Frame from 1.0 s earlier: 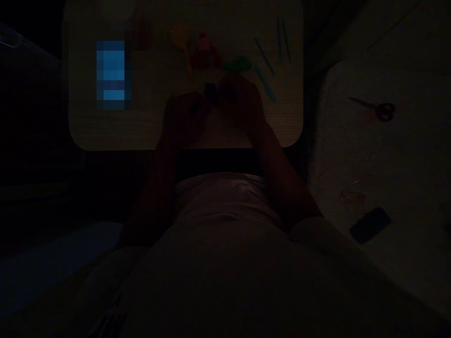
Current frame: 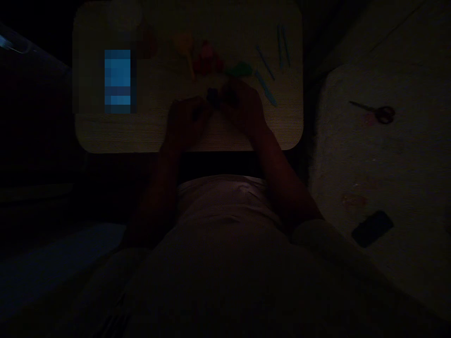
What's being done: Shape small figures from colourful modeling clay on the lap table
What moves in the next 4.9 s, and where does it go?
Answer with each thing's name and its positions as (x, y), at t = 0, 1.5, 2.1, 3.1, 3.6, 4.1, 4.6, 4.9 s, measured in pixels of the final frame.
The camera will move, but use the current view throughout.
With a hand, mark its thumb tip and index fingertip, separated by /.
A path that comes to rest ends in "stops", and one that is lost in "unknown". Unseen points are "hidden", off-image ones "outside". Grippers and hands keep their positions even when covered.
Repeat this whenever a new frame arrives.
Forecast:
dark blue-purple clay piece: (214, 97) (213, 99) (211, 97) (213, 97) (217, 101) (212, 101) (211, 108) (210, 108)
left hand: (214, 110)/(211, 114) (213, 109)/(208, 107) (213, 108)/(204, 97) (199, 96)/(199, 103) (210, 105)/(204, 122) (210, 113)/(211, 121) (212, 115)/(215, 122) (213, 114)/(215, 117)
right hand: (217, 103)/(218, 97) (220, 102)/(217, 97) (221, 99)/(216, 95) (213, 98)/(221, 94) (225, 103)/(220, 101) (210, 108)/(201, 99) (210, 117)/(202, 110) (209, 115)/(205, 109)

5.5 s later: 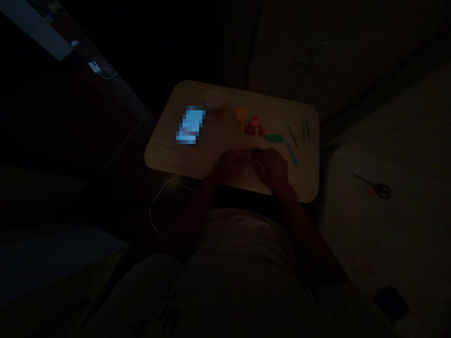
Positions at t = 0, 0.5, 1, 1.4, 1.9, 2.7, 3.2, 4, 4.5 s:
left hand: (251, 157)/(247, 166) (255, 160)/(252, 164) (243, 145)/(245, 148) (248, 154)/(243, 153) (247, 152)/(248, 156) (249, 156)/(245, 154) (244, 152)/(250, 147) (244, 149)/(250, 148) (248, 156)/(246, 156)
right hand: (254, 160)/(250, 158) (255, 160)/(249, 158) (276, 149)/(267, 147) (274, 148)/(274, 144) (272, 148)/(268, 151) (270, 149)/(269, 153) (272, 147)/(270, 147) (274, 148)/(268, 148) (271, 148)/(268, 144)

